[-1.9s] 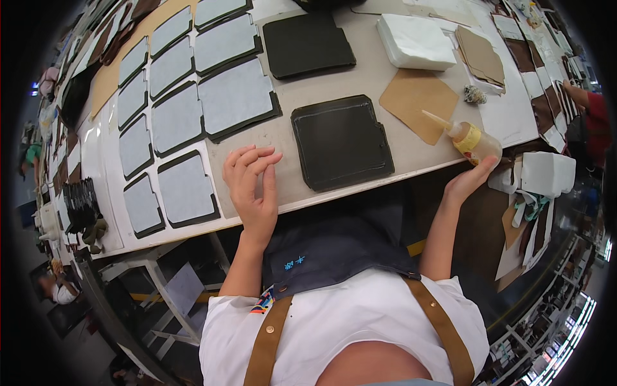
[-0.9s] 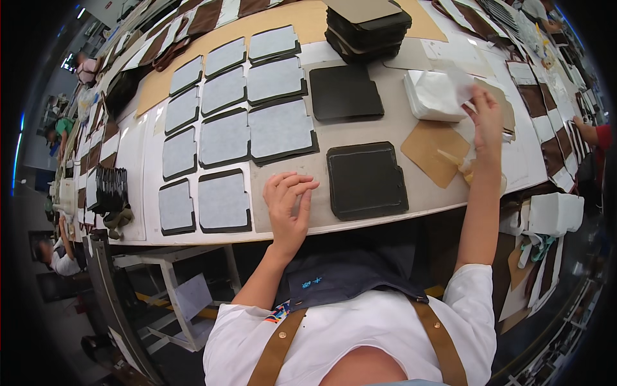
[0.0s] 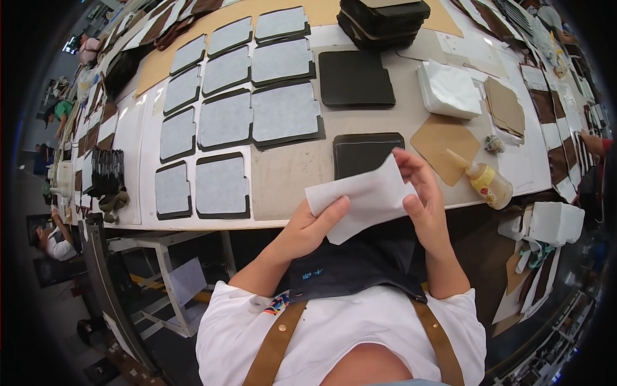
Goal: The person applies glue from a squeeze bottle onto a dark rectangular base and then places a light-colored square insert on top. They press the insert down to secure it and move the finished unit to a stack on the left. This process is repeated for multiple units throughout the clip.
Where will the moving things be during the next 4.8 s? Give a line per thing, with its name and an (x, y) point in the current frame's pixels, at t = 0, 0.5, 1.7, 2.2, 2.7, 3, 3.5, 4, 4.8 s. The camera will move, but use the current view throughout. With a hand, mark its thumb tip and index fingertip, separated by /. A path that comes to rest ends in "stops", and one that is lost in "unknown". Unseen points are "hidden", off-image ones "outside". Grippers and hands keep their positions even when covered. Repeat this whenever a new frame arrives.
white fabric insert sheet: (364, 198) (366, 202) (373, 171) stops
left hand: (339, 199)/(355, 185) (338, 173)/(351, 155) (347, 181)/(344, 160) (347, 180)/(344, 159) (347, 182)/(342, 161) (337, 177)/(339, 158) (346, 189)/(341, 159) (350, 197)/(360, 168) (340, 238)/(351, 199)
right hand: (399, 196)/(399, 165) (394, 194)/(390, 183) (396, 163)/(402, 159) (397, 163)/(397, 148) (397, 161)/(397, 152) (397, 164)/(401, 154) (396, 163)/(403, 153) (407, 183)/(408, 152) (419, 217)/(418, 197)

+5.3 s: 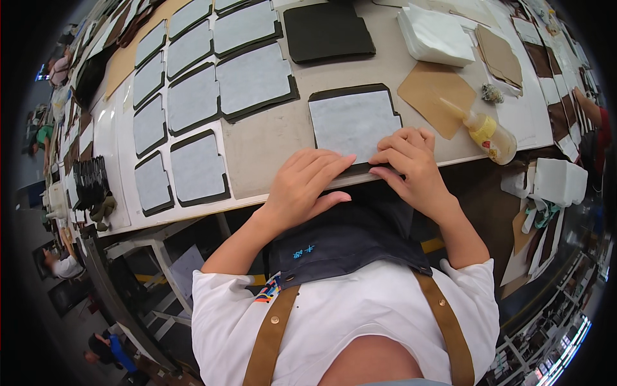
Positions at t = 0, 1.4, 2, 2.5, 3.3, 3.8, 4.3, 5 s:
glue squeeze bottle with yellow label: (490, 136) (490, 136) (490, 136) (487, 142) (462, 127) (456, 130) (441, 132) (375, 132)
white fabric insert sheet: (354, 125) outside stops
black notched base panel: (355, 127) outside stops
left hand: (351, 200)/(351, 157) outside (218, 3)/outside (291, 136)/(288, 133) (301, 153)/(302, 148) stops
right hand: (376, 171)/(379, 163) (413, 140)/(415, 129) (417, 147)/(418, 138) (498, 149)/(503, 134) (464, 142)/(498, 120) (451, 141)/(491, 121) (434, 145)/(479, 121) (364, 154)/(411, 109)

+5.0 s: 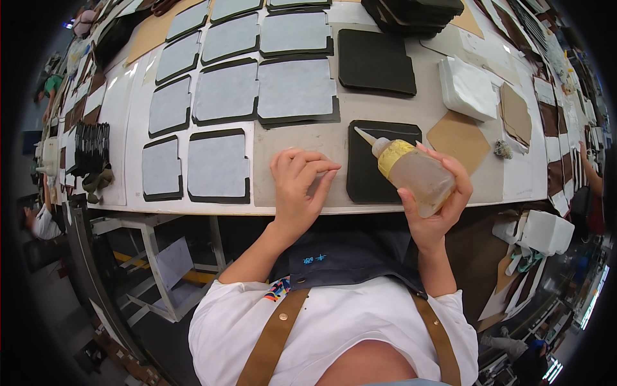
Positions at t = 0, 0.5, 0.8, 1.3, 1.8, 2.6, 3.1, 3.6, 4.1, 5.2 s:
glue squeeze bottle with yellow label: (411, 172) (430, 135) (426, 134) (422, 172) (498, 143) (484, 149) (487, 164) (488, 177) (484, 179) (463, 245)
left hand: (332, 172)/(334, 168) (330, 171)/(332, 167) (330, 171)/(332, 167) (328, 170)/(330, 166) (325, 171)/(328, 166) (324, 169)/(326, 165) (324, 169)/(326, 165) (323, 168)/(324, 165) (322, 169)/(325, 165) (312, 167)/(317, 158)
right hand: (394, 188)/(446, 158) (438, 151)/(461, 103) (433, 149)/(454, 100) (440, 190)/(446, 128) (524, 156)/(511, 123) (499, 164)/(507, 120) (499, 184)/(514, 136) (500, 198)/(515, 146) (498, 203)/(509, 147) (454, 261)/(495, 245)

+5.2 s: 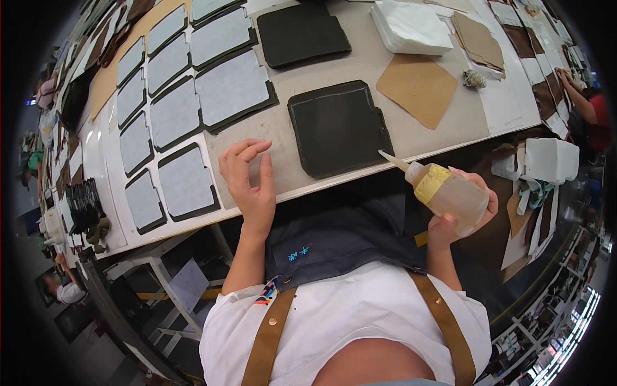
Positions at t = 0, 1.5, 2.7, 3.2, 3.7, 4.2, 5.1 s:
glue squeeze bottle with yellow label: (446, 195) (475, 114) stops
white fabric insert sheet: (415, 25) (415, 25) (480, 34) (351, 99) (348, 140) (355, 132) (341, 127)
left hand: (267, 156)/(267, 147) (268, 157)/(268, 146) (445, 64)/(433, 41) (325, 80)/(344, 75) (309, 113)/(336, 100) (321, 149)/(298, 106) (317, 149)/(309, 125)
right hand: (443, 215)/(490, 187) (498, 117)/(516, 115) (470, 62)/(478, 60) (418, 99)/(413, 69) (381, 124)/(375, 110) (383, 124)/(384, 123) (366, 114)/(376, 110)

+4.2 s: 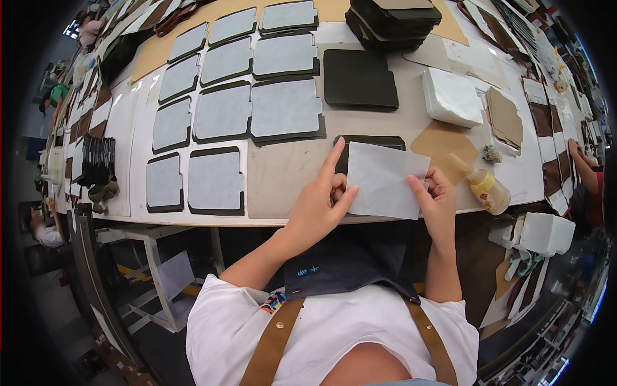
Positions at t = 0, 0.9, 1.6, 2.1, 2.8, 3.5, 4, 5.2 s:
white fabric insert sheet: (387, 180) (373, 172) stops
left hand: (354, 188)/(344, 144) (348, 186)/(346, 163) (345, 187)/(345, 161) (344, 186)/(344, 162) (340, 183)/(343, 160) (344, 192)/(346, 160) (353, 187)/(364, 157) (343, 240)/(354, 210)
right hand: (409, 179)/(410, 178) (396, 167)/(405, 165) (401, 169)/(402, 159) (402, 169)/(403, 160) (401, 170)/(403, 158) (399, 172)/(406, 156) (385, 183)/(378, 150) (397, 212)/(397, 205)

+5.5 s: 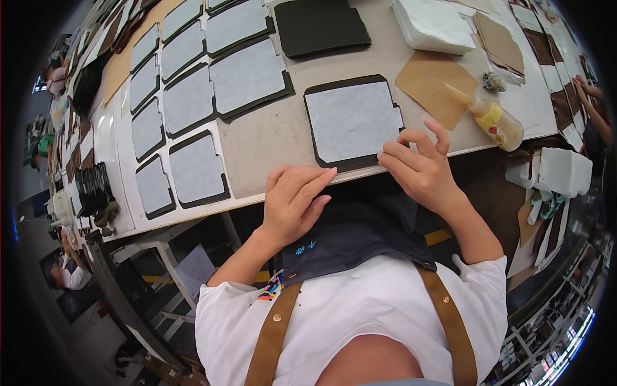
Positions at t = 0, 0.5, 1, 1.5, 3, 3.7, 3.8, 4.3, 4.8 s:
glue squeeze bottle with yellow label: (496, 123) (496, 123) (496, 123) (496, 123) (464, 118) (456, 122) (454, 123) (423, 126) (374, 128)
white fabric insert sheet: (353, 122) (354, 122) (352, 136) (235, 17) (237, 25) stops
black notched base panel: (354, 123) (354, 123) (350, 139) (236, 18) (238, 26) stops
left hand: (327, 195)/(332, 172) (300, 172)/(309, 167) (314, 132)/(308, 129) (200, 28)/(205, 30) (293, 138)/(298, 127) (288, 138)/(296, 126) (288, 138)/(296, 126) (292, 137)/(298, 127) (293, 137)/(299, 127)
right hand: (391, 162)/(388, 159) (391, 159)/(387, 156) (389, 176)/(388, 168) (428, 138)/(428, 130) (472, 133)/(498, 110) (462, 131)/(494, 112) (458, 133)/(492, 112) (416, 143)/(465, 110) (362, 155)/(412, 104)

